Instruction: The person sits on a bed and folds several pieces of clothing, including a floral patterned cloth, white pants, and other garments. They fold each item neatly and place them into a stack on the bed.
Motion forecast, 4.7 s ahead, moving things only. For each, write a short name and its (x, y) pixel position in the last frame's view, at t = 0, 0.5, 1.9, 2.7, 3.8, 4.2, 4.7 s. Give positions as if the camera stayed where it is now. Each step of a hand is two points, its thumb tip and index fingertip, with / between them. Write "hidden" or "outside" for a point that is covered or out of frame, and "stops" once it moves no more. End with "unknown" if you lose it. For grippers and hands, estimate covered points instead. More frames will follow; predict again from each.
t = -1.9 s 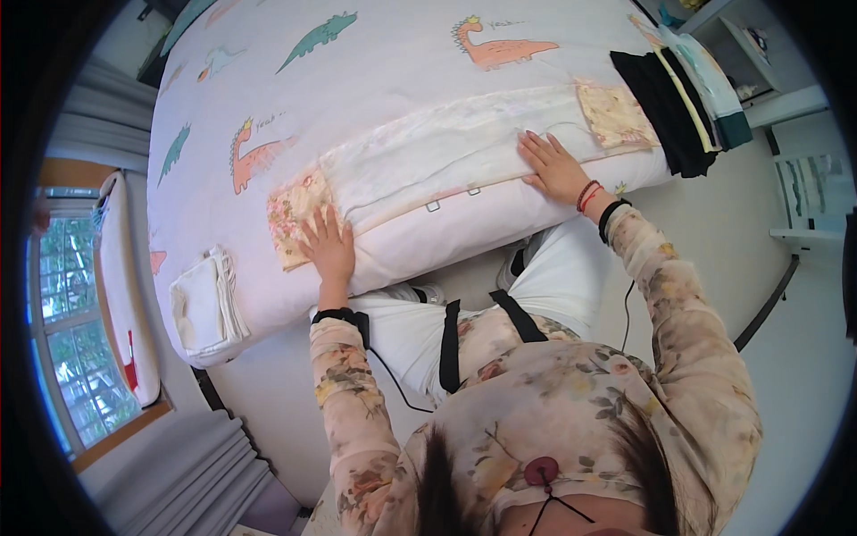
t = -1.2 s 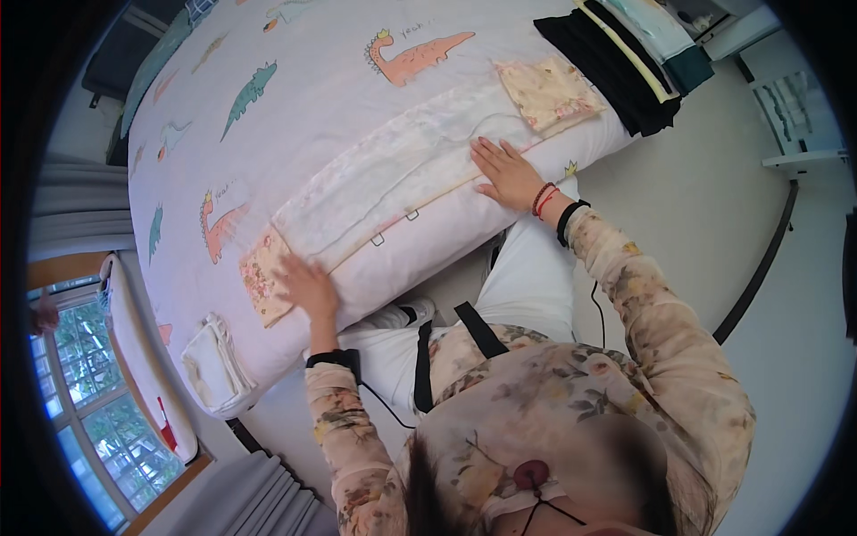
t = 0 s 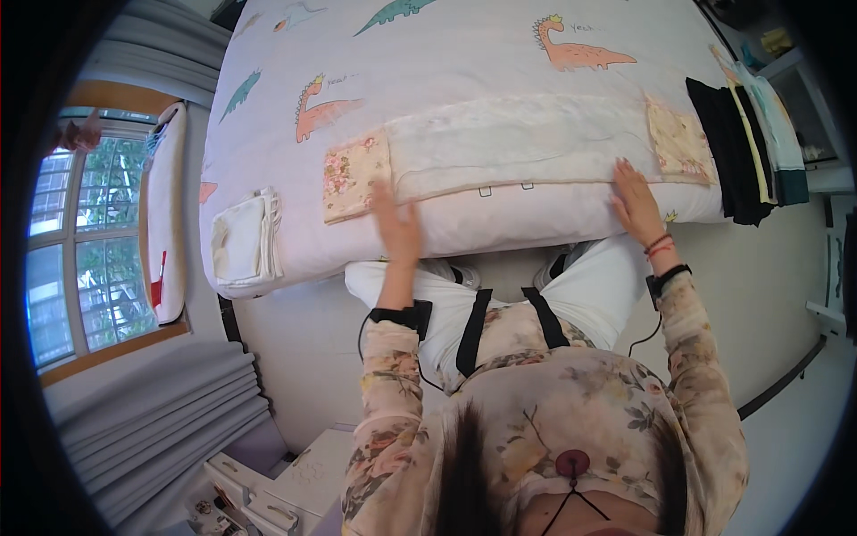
peach floral cloth with white lining: (516, 145) (522, 142) (521, 165) (519, 161) (517, 157) stops
left hand: (407, 203)/(378, 189) (343, 207)/(345, 209) (330, 168)/(332, 178) (325, 169)/(330, 182) (342, 236)/(345, 242) (382, 230)/(381, 228) (400, 229)/(380, 223)
right hand: (616, 196)/(618, 165) (620, 196)/(615, 165) (400, 237)/(386, 218) (410, 229)/(395, 210) (410, 250)/(392, 230) (411, 245)/(401, 230) (411, 240)/(404, 236)

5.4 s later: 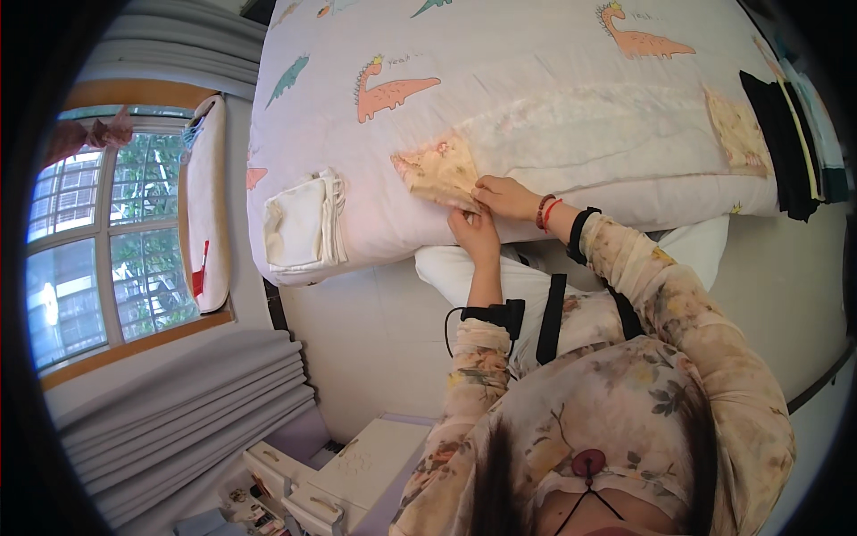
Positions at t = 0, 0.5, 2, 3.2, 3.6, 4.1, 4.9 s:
peach floral cloth with white lining: (589, 141) (571, 138) (622, 136) (621, 135) (618, 130) (617, 143) (631, 133)
left hand: (485, 206)/(465, 200) (490, 216)/(473, 207) (495, 212)/(502, 188) (463, 136)/(468, 143) (480, 138)/(474, 137) (474, 121)/(472, 129) (499, 166)/(482, 141)
right hand: (476, 195)/(479, 188) (432, 151)/(453, 151) (543, 145)/(535, 126) (561, 184)/(544, 167) (525, 127)/(511, 106) (620, 136)/(619, 112) (562, 188)/(552, 176)

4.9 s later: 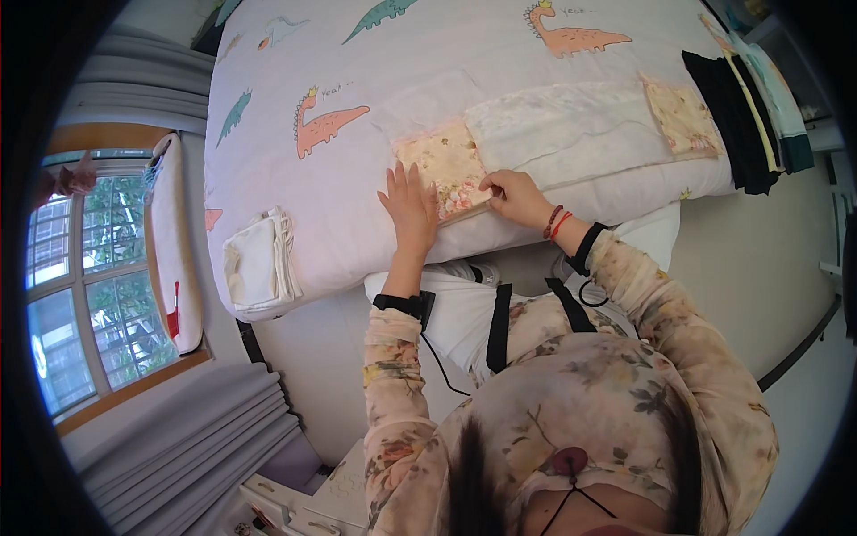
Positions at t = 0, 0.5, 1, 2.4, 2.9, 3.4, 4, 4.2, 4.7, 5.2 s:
peach floral cloth with white lining: (560, 137) (562, 137) (562, 137) (561, 133) (580, 134) (591, 141) (587, 132) (587, 133) (588, 131) (578, 125)
left hand: (431, 188)/(411, 165) (459, 193)/(450, 164) (460, 189)/(445, 158) (392, 144)/(389, 154) (467, 163)/(451, 136) (582, 133)/(573, 113) (668, 158)/(675, 146) (667, 159)/(672, 155) (663, 170)/(670, 163) (649, 156)/(642, 103)
right hand: (494, 201)/(484, 191) (484, 220)/(476, 190) (481, 235)/(473, 190) (464, 132)/(457, 127) (481, 115)/(484, 97) (717, 170)/(723, 162) (709, 150)/(711, 147) (707, 152)/(709, 150) (695, 147)/(698, 144) (677, 153)/(679, 146)

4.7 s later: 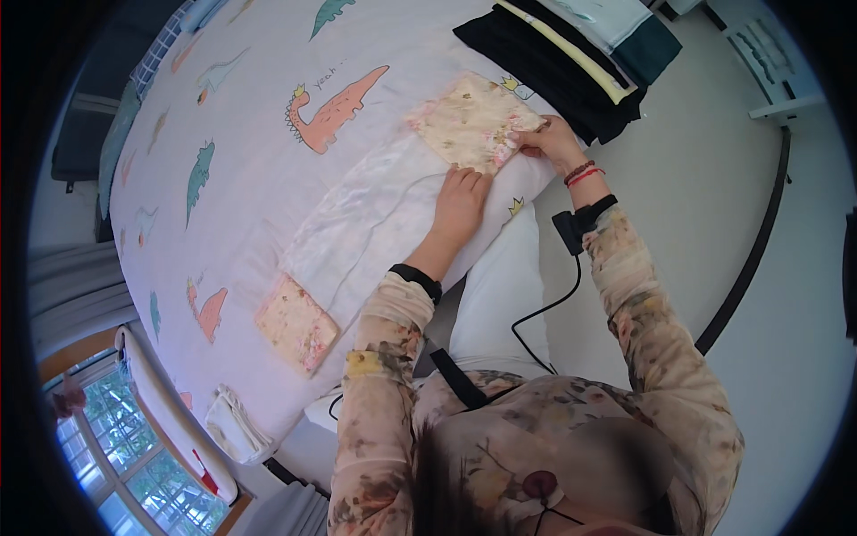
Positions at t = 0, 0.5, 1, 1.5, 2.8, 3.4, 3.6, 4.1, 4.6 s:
peach floral cloth with white lining: (382, 214) (376, 208) (375, 211) (348, 246) (352, 244) (354, 252) stops
left hand: (484, 192)/(488, 179) (470, 178)/(434, 128) (472, 177)/(431, 125) (364, 148)/(370, 152) (333, 173)/(319, 176) (407, 236)/(385, 227) (413, 242)/(391, 234) (452, 226)/(423, 193) (477, 229)/(464, 194)
right hand: (514, 136)/(523, 124) (495, 157)/(498, 145) (474, 174)/(492, 142) (456, 204)/(430, 196) (454, 185)/(428, 169) (402, 123)/(394, 122) (397, 115)/(391, 114) (416, 125)/(405, 118) (464, 158)/(457, 136)

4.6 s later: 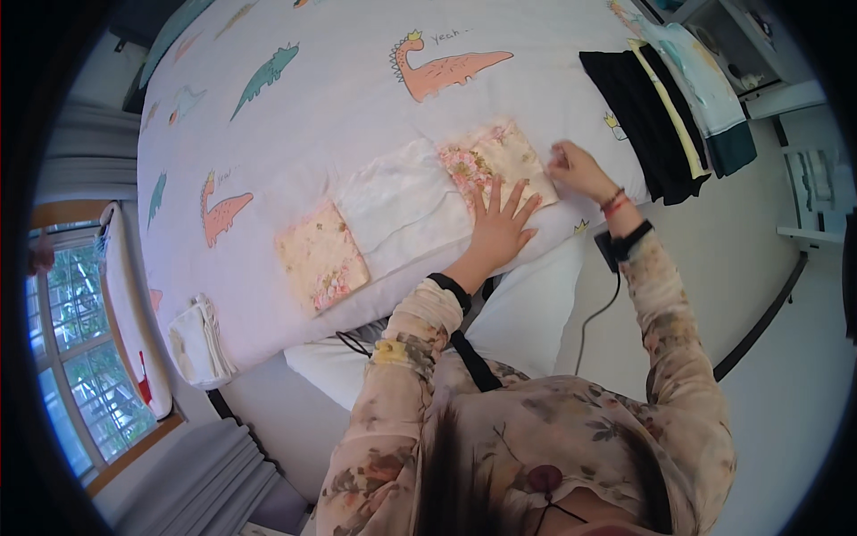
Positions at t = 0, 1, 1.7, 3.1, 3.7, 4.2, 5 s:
peach floral cloth with white lining: (404, 212) (408, 206) (402, 209) (371, 226) (358, 234) (362, 232) (373, 225)
left hand: (534, 232)/(536, 197) (530, 250)/(498, 209) (509, 229)/(488, 200) (384, 214)/(376, 199) (376, 287)/(353, 260) (331, 309)/(304, 303) (321, 293)/(321, 288)
right hand: (548, 165)/(547, 144) (538, 189)/(553, 165) (519, 192)/(520, 179) (466, 237)/(456, 210) (379, 249)/(363, 237) (363, 249)/(359, 240) (385, 236)/(374, 214)

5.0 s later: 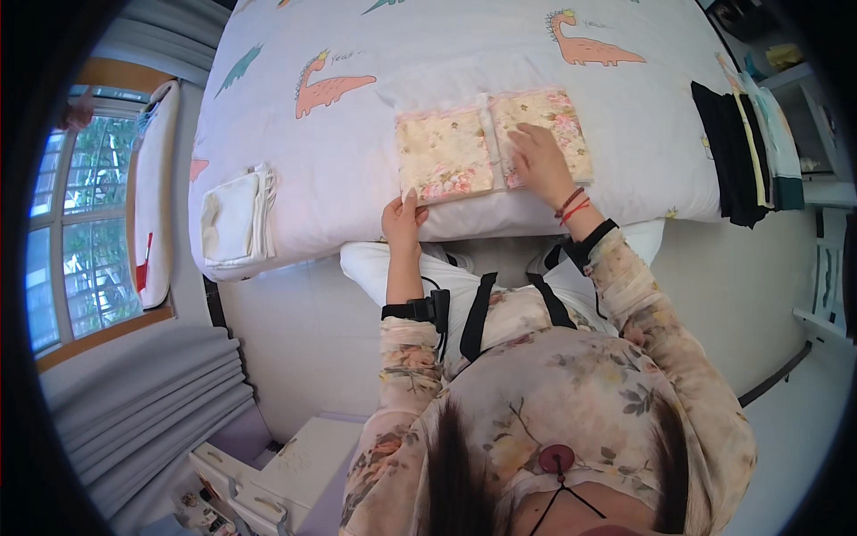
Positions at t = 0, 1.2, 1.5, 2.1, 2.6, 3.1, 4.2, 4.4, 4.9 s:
peach floral cloth with white lining: (493, 147) (541, 137) (541, 137) (540, 137) (538, 136) (594, 150) (617, 221) (618, 231) (605, 223)
left hand: (413, 196)/(410, 194) (562, 195)/(564, 170) (517, 192)/(507, 164) (509, 191)/(504, 177) (506, 190)/(500, 176) (534, 176)/(523, 141) (591, 192)/(592, 179) (597, 197)/(598, 183) (520, 238)/(522, 221)
right hand: (515, 155)/(512, 132) (536, 252)/(531, 238) (594, 178)/(597, 174) (587, 175)/(592, 171) (549, 177)/(546, 171) (624, 172)/(612, 146) (631, 224)/(634, 194) (613, 213)/(629, 186) (670, 187)/(674, 188)

